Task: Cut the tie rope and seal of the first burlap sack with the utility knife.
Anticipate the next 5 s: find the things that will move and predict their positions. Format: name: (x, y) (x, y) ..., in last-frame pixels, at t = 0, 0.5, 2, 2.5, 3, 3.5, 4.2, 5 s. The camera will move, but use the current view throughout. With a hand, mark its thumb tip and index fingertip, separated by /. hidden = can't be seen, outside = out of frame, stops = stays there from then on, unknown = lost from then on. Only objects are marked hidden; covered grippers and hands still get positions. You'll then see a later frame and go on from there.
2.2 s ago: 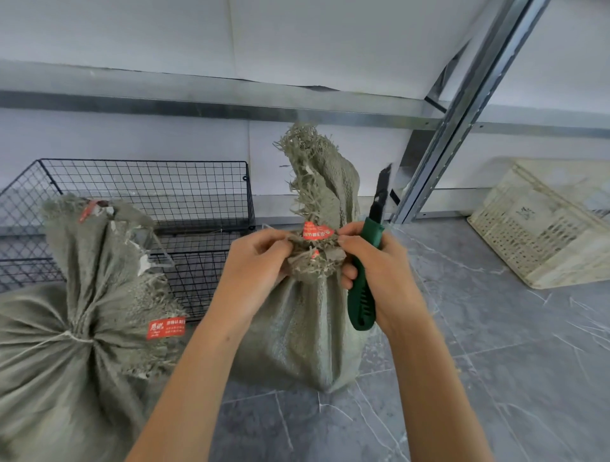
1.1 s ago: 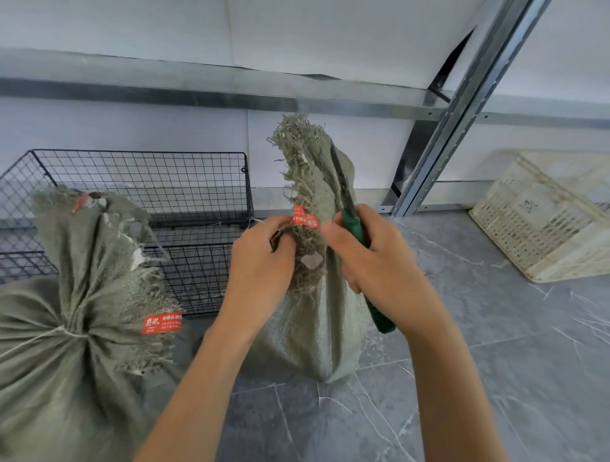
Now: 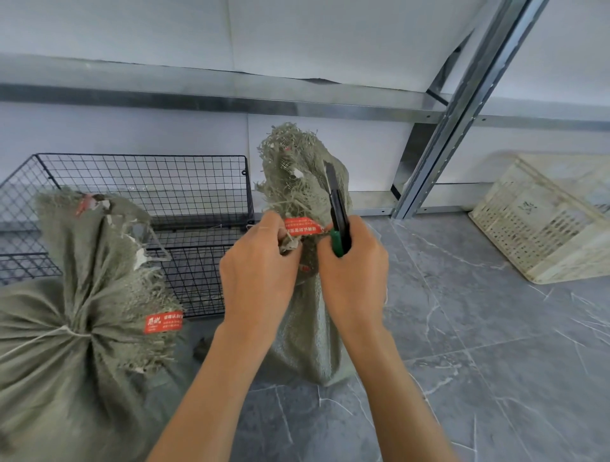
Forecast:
gray-green woven sack: (305, 291) (307, 288) (309, 294) (312, 301) (303, 297) (301, 296) (302, 288) (297, 292)
green utility knife: (339, 238) (347, 278) (351, 276) (343, 275) (330, 275) (332, 263) (334, 253) (363, 251)
left hand: (294, 238)/(282, 241) (305, 231)/(305, 233) (305, 176)/(326, 164) (312, 179)/(309, 223) (301, 185)/(291, 232) (288, 183)/(299, 216) (301, 219)/(312, 200) (255, 232)/(271, 222)
right hand: (326, 238)/(335, 250) (320, 229)/(320, 243) (336, 239)/(320, 256) (333, 227)/(323, 265) (321, 231)/(311, 267) (317, 218)/(310, 240) (306, 226)/(308, 241) (335, 232)/(348, 238)

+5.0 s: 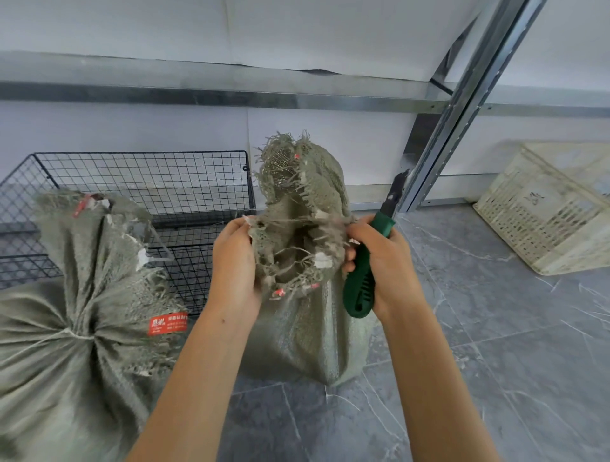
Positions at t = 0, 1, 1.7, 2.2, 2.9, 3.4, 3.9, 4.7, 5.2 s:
gray-green woven sack: (303, 291) (303, 294) (302, 306) (301, 312) (308, 306) (319, 312) (319, 304) (308, 304) (308, 314)
green utility knife: (372, 248) (392, 245) (340, 249) (348, 240) (382, 250) (383, 241) (382, 244) (363, 310) (358, 322)
left hand: (258, 230)/(274, 218) (248, 230)/(256, 226) (294, 229)/(299, 228) (303, 237)/(310, 223) (277, 218)/(282, 209) (346, 252)/(295, 233) (300, 232)/(296, 234) (291, 224)/(291, 225) (312, 227)/(315, 225)
right hand: (342, 228)/(355, 234) (376, 242)/(377, 235) (298, 239)/(344, 193) (316, 222)/(322, 204) (365, 237)/(357, 237) (347, 230)/(371, 250) (347, 237)/(372, 245) (317, 242)/(322, 284) (315, 227)/(317, 270)

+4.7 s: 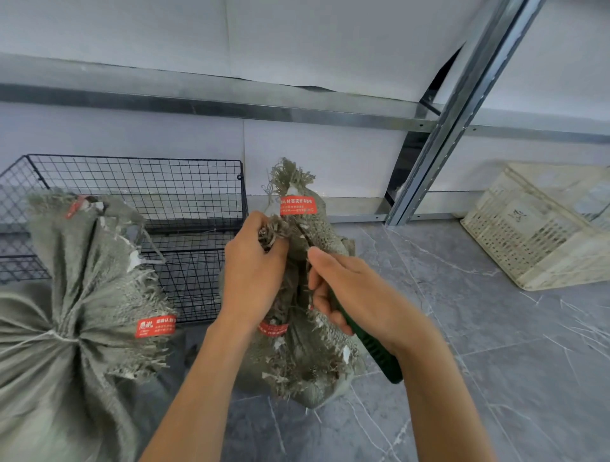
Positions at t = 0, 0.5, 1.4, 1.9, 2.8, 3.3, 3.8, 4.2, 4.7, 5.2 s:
gray-green woven sack: (295, 310) (296, 319) (296, 305) (303, 326) (283, 334) (282, 338) (283, 327) (291, 310) (301, 295) (311, 295)
green utility knife: (348, 314) (343, 326) (349, 291) (340, 289) (316, 291) (318, 290) (315, 289) (349, 287) (356, 301) (363, 288)
left hand: (282, 231)/(281, 232) (302, 234)/(305, 233) (274, 198)/(281, 173) (289, 186)/(301, 226) (273, 185)/(286, 229) (292, 191)/(298, 228) (260, 190)/(269, 218) (240, 187)/(267, 195) (229, 195)/(261, 204) (285, 288)/(283, 308)
right hand: (306, 248)/(310, 289) (304, 234)/(305, 275) (322, 236)/(301, 274) (324, 231)/(311, 271) (309, 228)/(296, 265) (310, 225)/(298, 259) (300, 230)/(290, 268) (303, 287)/(302, 251) (337, 241)/(344, 256) (356, 228)/(355, 238)

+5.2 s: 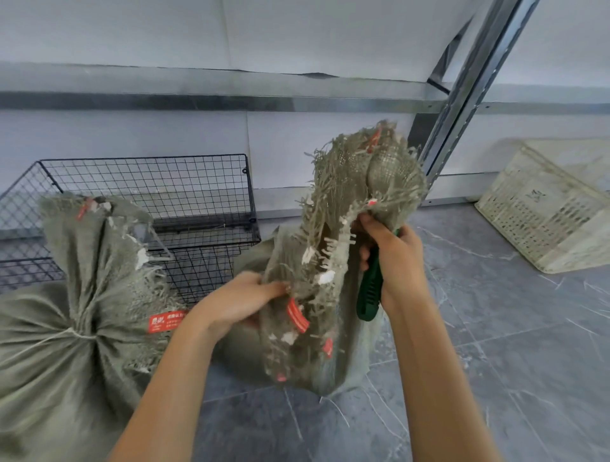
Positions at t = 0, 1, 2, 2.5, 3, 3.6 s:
gray-green woven sack: (319, 286) (291, 273) (303, 302) (300, 317) (289, 320) (310, 324)
green utility knife: (372, 276) (354, 288) (339, 288) (332, 279) (388, 301) (396, 327)
left hand: (292, 280)/(292, 300) (163, 197)/(212, 190) (327, 264)/(335, 261) (325, 253)/(336, 253) (284, 235)/(290, 225) (302, 237)/(308, 226)
right hand: (362, 216)/(361, 226) (337, 220)/(353, 235) (316, 225)/(315, 242) (317, 236)/(316, 243) (347, 283)/(333, 282) (378, 313)/(382, 304)

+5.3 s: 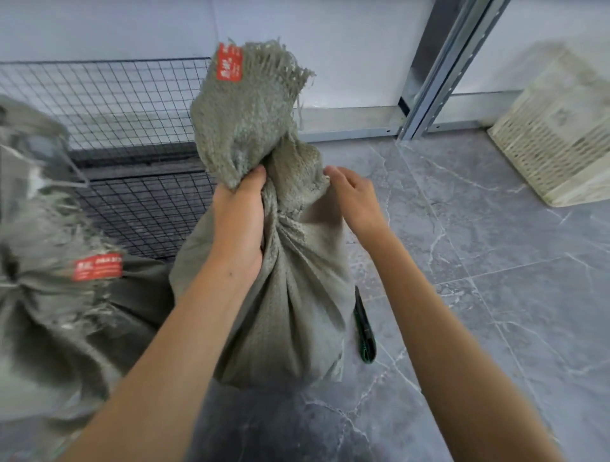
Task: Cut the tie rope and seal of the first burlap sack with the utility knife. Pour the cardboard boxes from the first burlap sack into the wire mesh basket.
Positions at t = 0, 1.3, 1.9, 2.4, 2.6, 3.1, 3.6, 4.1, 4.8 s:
gray-green woven sack: (276, 252) (247, 244) (301, 206) hidden hidden hidden hidden hidden hidden
left hand: (263, 164)/(259, 156) (282, 172)/(274, 159) (215, 145)/(233, 156) outside unknown
right hand: (328, 166)/(325, 185) (254, 193)/(258, 197) (318, 124)/(339, 121) unknown

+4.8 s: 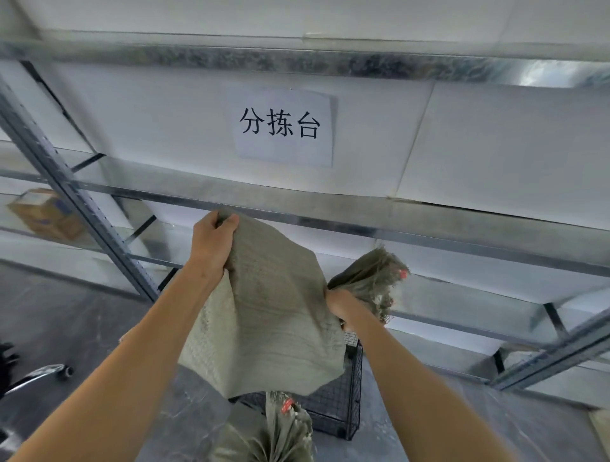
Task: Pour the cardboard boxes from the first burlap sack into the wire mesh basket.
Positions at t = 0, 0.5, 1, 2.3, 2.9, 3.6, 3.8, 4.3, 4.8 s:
gray-green woven sack: (272, 310) (261, 302) (241, 294) (230, 279) (254, 257) (259, 253) (258, 252) (245, 249) (236, 249)
long brown cardboard box: hidden hidden hidden hidden (223, 346) (242, 350) stops
left hand: (234, 214)/(240, 216) (238, 216)/(240, 214) (245, 221)/(245, 227) (167, 298)/(169, 300) (194, 208)/(203, 213) (210, 200)/(210, 205) (199, 193)/(209, 199) (183, 184)/(179, 194) (177, 173)/(180, 179)
right hand: (328, 293)/(326, 304) (312, 297)/(312, 305) (253, 249)/(259, 230) (275, 216)/(266, 216) (347, 219)/(345, 219) (357, 220)/(349, 212) (351, 227)/(346, 229) (336, 227)/(347, 230) (353, 236)/(350, 244)

